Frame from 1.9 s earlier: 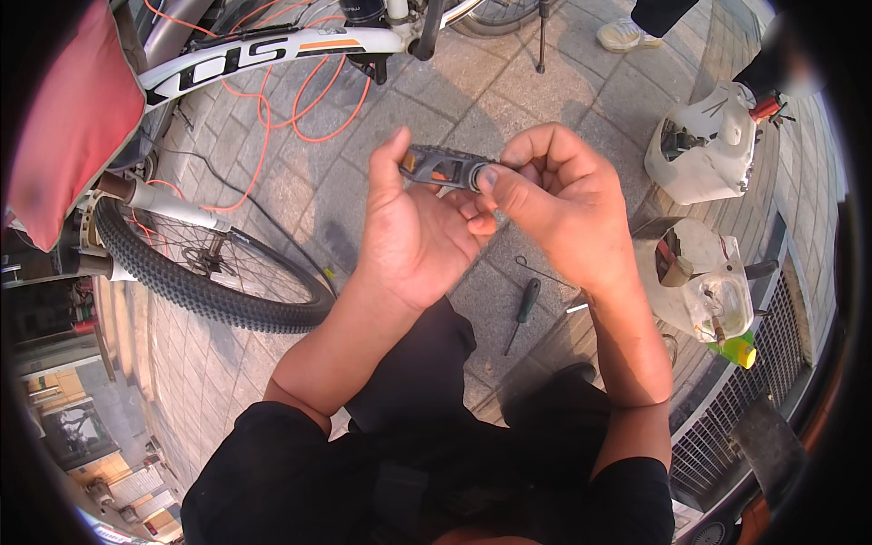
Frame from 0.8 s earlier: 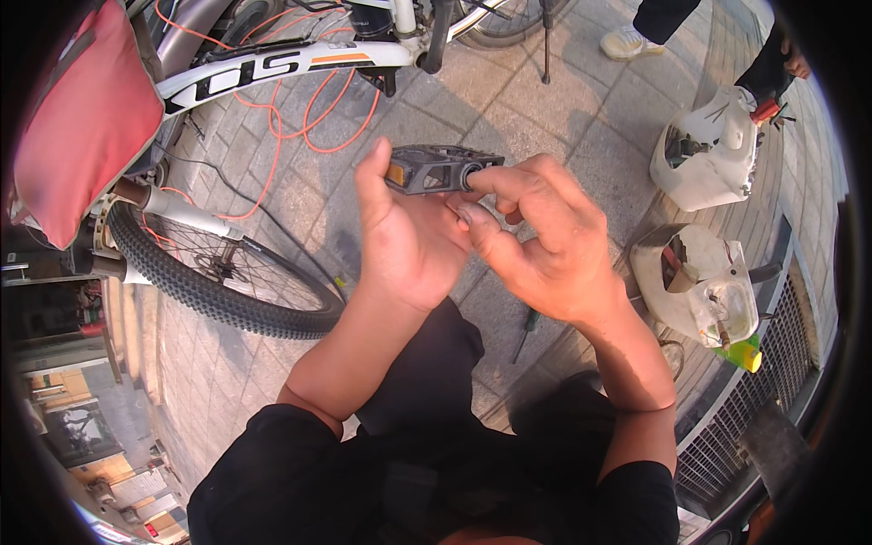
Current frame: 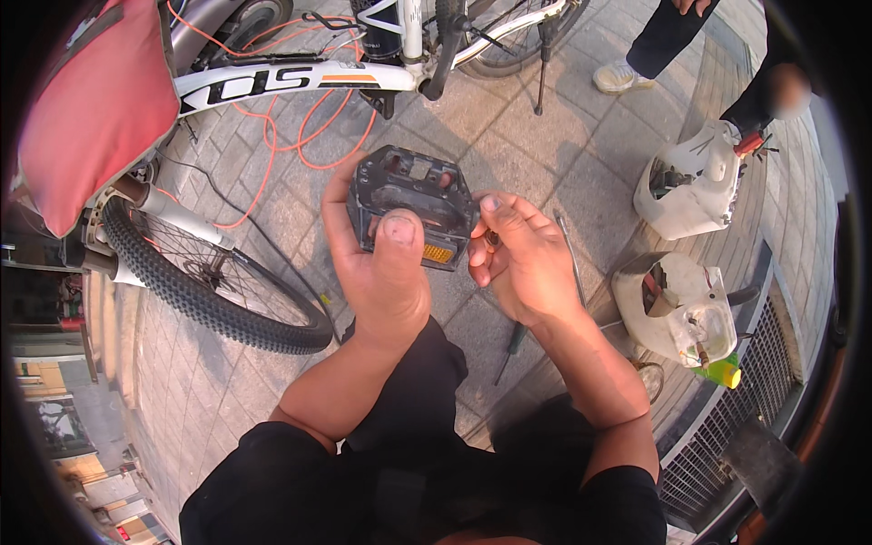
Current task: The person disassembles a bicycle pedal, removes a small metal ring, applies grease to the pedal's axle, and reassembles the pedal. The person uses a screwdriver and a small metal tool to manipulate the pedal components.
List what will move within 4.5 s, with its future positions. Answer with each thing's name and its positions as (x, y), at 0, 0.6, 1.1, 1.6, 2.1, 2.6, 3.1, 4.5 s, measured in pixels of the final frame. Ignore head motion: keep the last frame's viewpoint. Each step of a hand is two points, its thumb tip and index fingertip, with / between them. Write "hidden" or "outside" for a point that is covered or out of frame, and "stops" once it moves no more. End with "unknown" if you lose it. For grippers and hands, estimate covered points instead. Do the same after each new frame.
black bicycle pedal with orange reflector: (411, 204) (531, 234) (536, 230) (522, 220) (539, 244) (566, 282) (564, 286) (560, 289)
left hand: (398, 208)/(376, 156) (483, 175)/(528, 205) (501, 181)/(550, 207) (489, 171)/(536, 195) (512, 191)/(557, 227) (557, 228)/(591, 254) (565, 239)/(583, 263) (549, 241)/(581, 261)
right hand: (495, 205)/(477, 198) (530, 210)/(519, 214) (498, 71)/(500, 52) (490, 56)/(490, 42) (508, 87)/(502, 78) (537, 198)/(533, 178) (537, 194)/(536, 186) (524, 187)/(519, 182)

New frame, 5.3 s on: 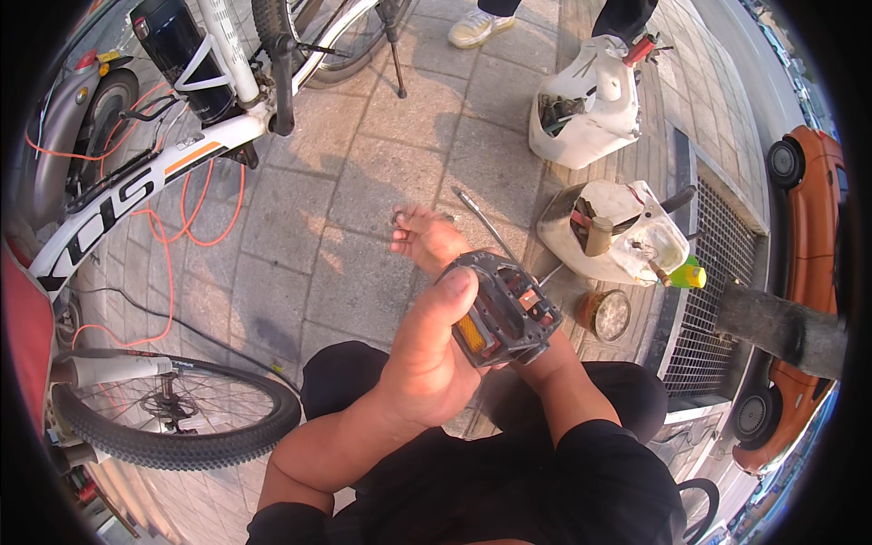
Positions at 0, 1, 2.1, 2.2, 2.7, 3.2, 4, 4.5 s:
black bicycle pedal with orange reflector: (499, 309) (493, 303) (484, 305) (477, 305) (465, 303) (459, 299) stops
small metal ring: (399, 217) (371, 58) (357, 52) (350, 50) (325, 46) (318, 44) stops
left hand: (449, 266)/(516, 271) (460, 260)/(501, 263) (441, 260)/(502, 260) (432, 260)/(496, 260) (418, 258)/(486, 251) (412, 255)/(479, 245) stops
right hand: (399, 217)/(391, 211) (373, 57)/(365, 55) (338, 55)/(355, 42) (332, 55)/(347, 40) (318, 53)/(331, 33) (309, 51)/(321, 38) stops

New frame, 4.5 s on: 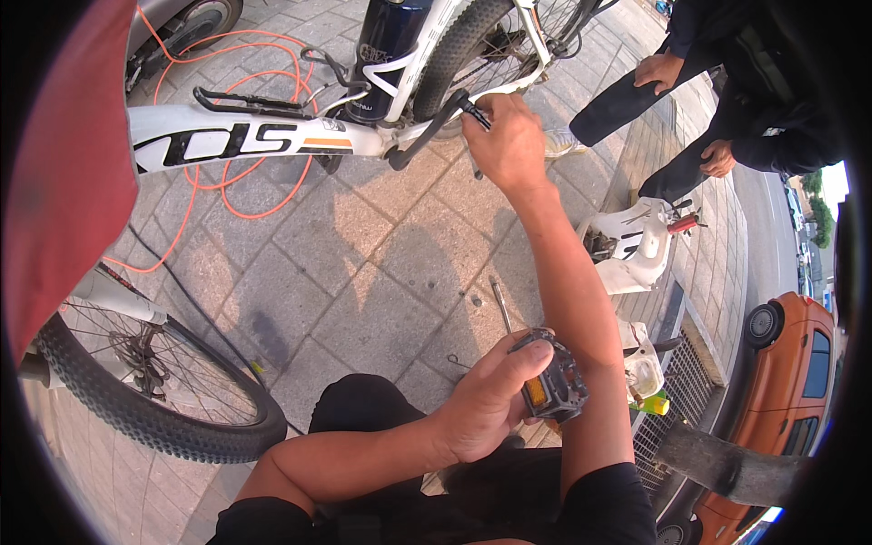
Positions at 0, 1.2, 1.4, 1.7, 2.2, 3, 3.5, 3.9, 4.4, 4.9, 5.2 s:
black bicycle pedal with orange reflector: (550, 376) (551, 377) (551, 376) (552, 376) (551, 376) (550, 374) (551, 373) (550, 369) (550, 371) (550, 361) (444, 318)
small metal ring: (473, 110) (472, 112) (472, 111) (471, 110) (473, 111) (471, 112) (472, 111) (488, 126) (517, 150) (560, 208) (529, 327)
left hand: (541, 340)/(564, 347) (544, 342)/(566, 345) (543, 342)/(566, 346) (544, 341)/(565, 346) (542, 341)/(562, 345) (541, 340)/(565, 348) (544, 338)/(564, 344) (539, 335)/(563, 341) (539, 338)/(558, 337) (512, 314)/(558, 331) (413, 282)/(483, 266)
right hand: (469, 117)/(483, 110) (468, 116)/(480, 110) (467, 116)/(481, 112) (468, 117)/(479, 111) (469, 118)/(480, 109) (468, 117)/(479, 109) (468, 118)/(478, 109) (476, 125)/(486, 116) (509, 162)/(520, 151) (549, 227)/(562, 203) (528, 334)/(531, 325)

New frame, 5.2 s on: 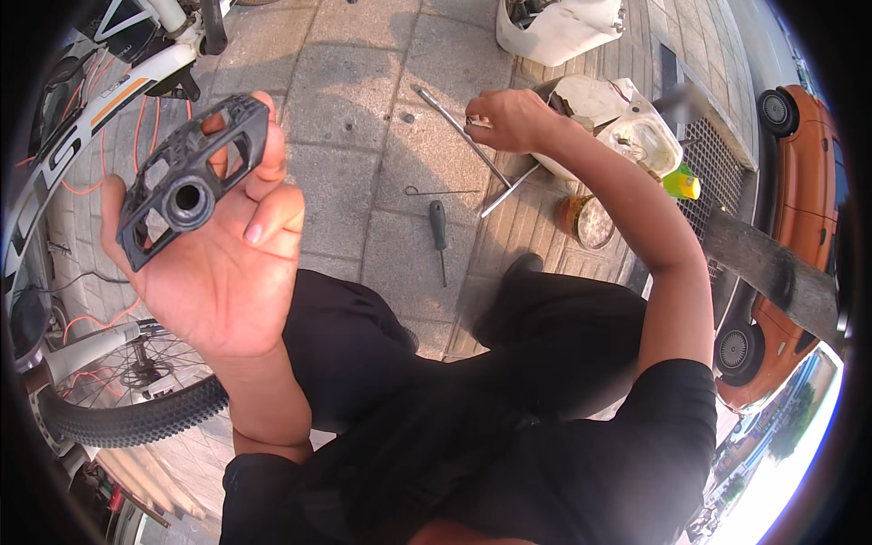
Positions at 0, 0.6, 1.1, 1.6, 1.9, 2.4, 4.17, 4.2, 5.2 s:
black bicycle pedal with orange reflector: (193, 180) (214, 154) (209, 166) (217, 168) (212, 179) (194, 183) (201, 199) (202, 199) (242, 168)
small metal ring: (473, 120) hidden hidden hidden hidden hidden (481, 143) stops
round grease tub lid: (594, 223) (594, 223) (594, 223) (594, 223) (594, 223) (594, 223) (594, 223) (594, 223) (623, 247)
left hand: (116, 182)/(212, 87) (141, 148)/(254, 74) (133, 164)/(237, 86) (130, 179)/(220, 102) (126, 188)/(213, 108) (112, 190)/(209, 114) (152, 190)/(254, 104) (154, 187)/(258, 103) (196, 149)/(299, 96)
right hand: (474, 129)/(476, 117) (503, 165)/(500, 157) (501, 160)/(497, 148) (499, 157)/(494, 144) (498, 154)/(495, 142) (488, 152)/(491, 148) (629, 187)/(620, 181) (616, 207)/(614, 203) (631, 255)/(626, 266)

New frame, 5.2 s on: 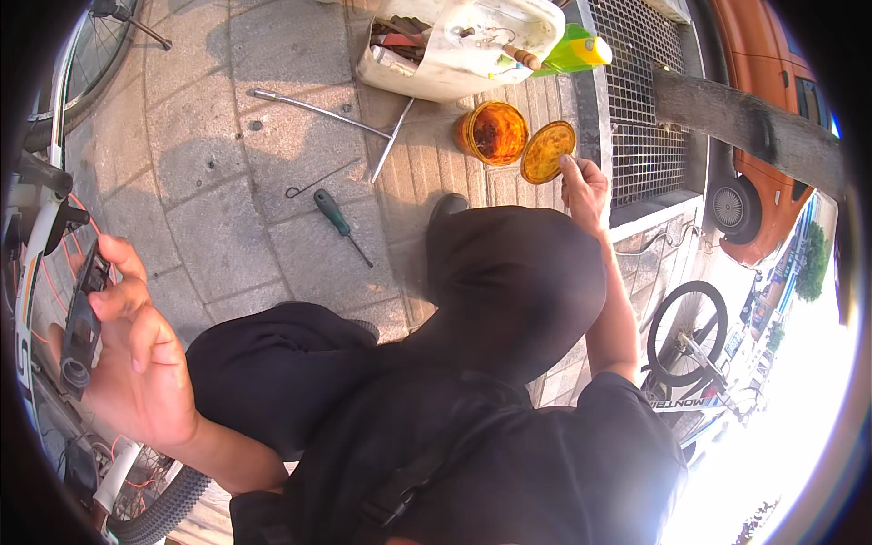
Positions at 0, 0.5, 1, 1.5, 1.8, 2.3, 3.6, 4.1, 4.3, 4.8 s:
black bicycle pedal with orange reflector: (84, 324) (75, 285) (69, 245) (101, 233) (109, 225) (113, 221) (120, 183) (94, 213) (97, 213) (105, 207)
round grease tub lid: (548, 151) (534, 193) (514, 193) stops
flat metal grease applicator strip: hidden hidden hidden hidden (495, 132) (492, 132) (388, 20) (126, 129) (130, 151) (119, 119)
left hand: (58, 332)/(84, 243) (50, 295)/(85, 220) (40, 256)/(82, 179) (61, 237)/(114, 166) (66, 224)/(123, 150) (78, 220)/(128, 149) (64, 199)/(95, 160) (48, 237)/(81, 204) (51, 234)/(84, 202) (55, 227)/(88, 197)
right hand: (563, 156)/(563, 170) (548, 205)/(539, 217) (516, 176)/(518, 181) (480, 144)/(479, 142) (509, 134)/(513, 135) (507, 129)/(512, 135) outside (169, 75)/(163, 86) (161, 91)/(169, 99) (178, 90)/(176, 66)

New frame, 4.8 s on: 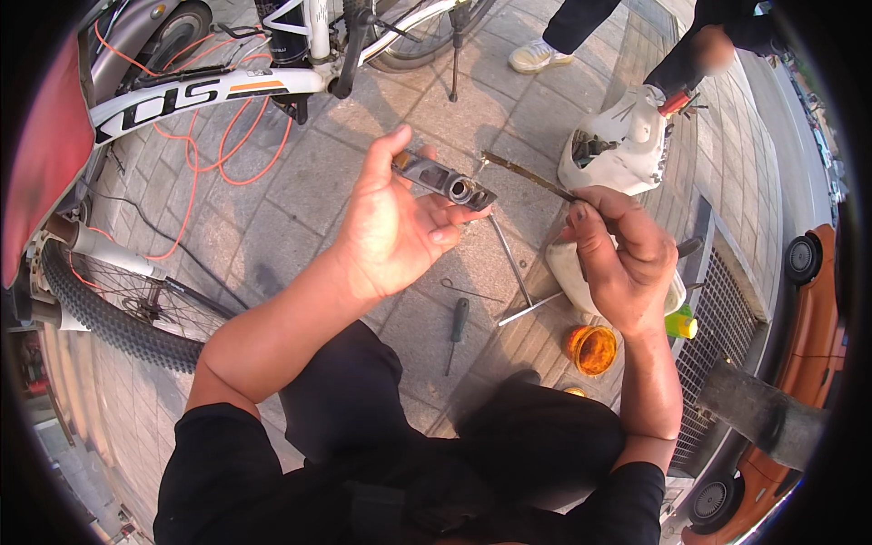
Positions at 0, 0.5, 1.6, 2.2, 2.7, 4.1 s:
black bicycle pedal with orange reflector: (444, 180) (450, 187) (432, 179) (423, 178) (430, 178) (441, 187)
flat metal grease applicator strip: (529, 176) (524, 209) (510, 219) (492, 227) (519, 209) (518, 206)
left hand: (398, 128)/(436, 156) (409, 132)/(434, 165) (404, 149)/(411, 139) (401, 162)/(406, 125) (378, 142)/(420, 135) (385, 120)/(432, 171)
right hand: (577, 218)/(579, 204) (571, 242)/(574, 222) (564, 235)/(552, 237) (548, 240)/(542, 249) (574, 238)/(563, 238) (567, 249)/(568, 223)

